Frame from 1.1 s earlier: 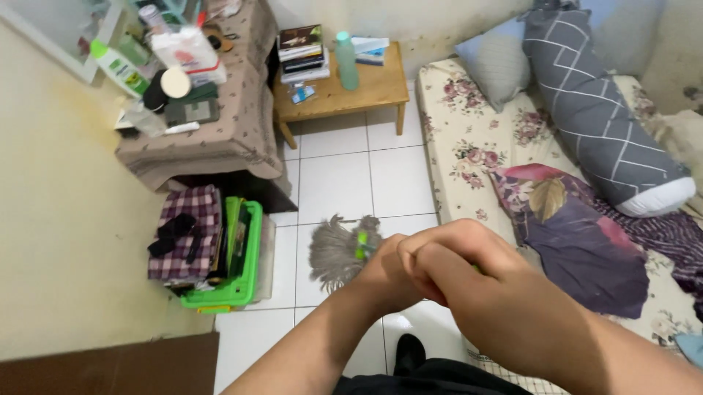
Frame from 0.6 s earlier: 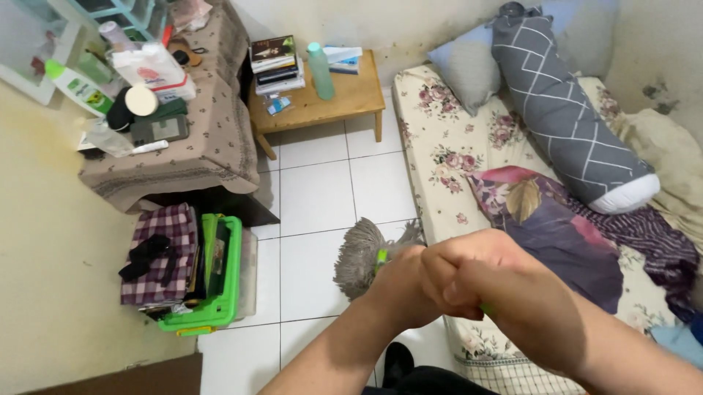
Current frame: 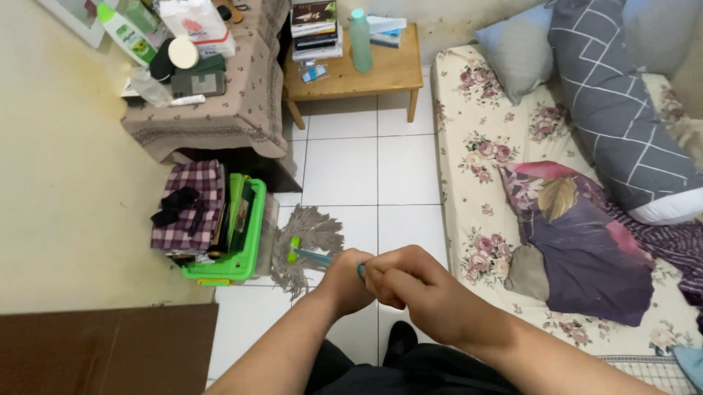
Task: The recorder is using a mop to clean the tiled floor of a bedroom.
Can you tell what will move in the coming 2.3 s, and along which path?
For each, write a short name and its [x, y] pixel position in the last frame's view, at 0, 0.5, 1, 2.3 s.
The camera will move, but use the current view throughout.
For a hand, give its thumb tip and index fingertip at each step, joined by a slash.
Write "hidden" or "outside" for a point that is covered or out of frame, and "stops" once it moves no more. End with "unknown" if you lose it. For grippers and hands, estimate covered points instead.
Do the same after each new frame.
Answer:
gray string mop with blue handle: [305, 252] [374, 241] [373, 196] [256, 77]
left hand: [385, 282]/[378, 287] [461, 276]/[466, 259] [445, 254]/[435, 247] [311, 129]/[306, 128]
right hand: [380, 279]/[401, 298] [430, 254]/[416, 257] [424, 230]/[445, 245] [254, 79]/[259, 92]

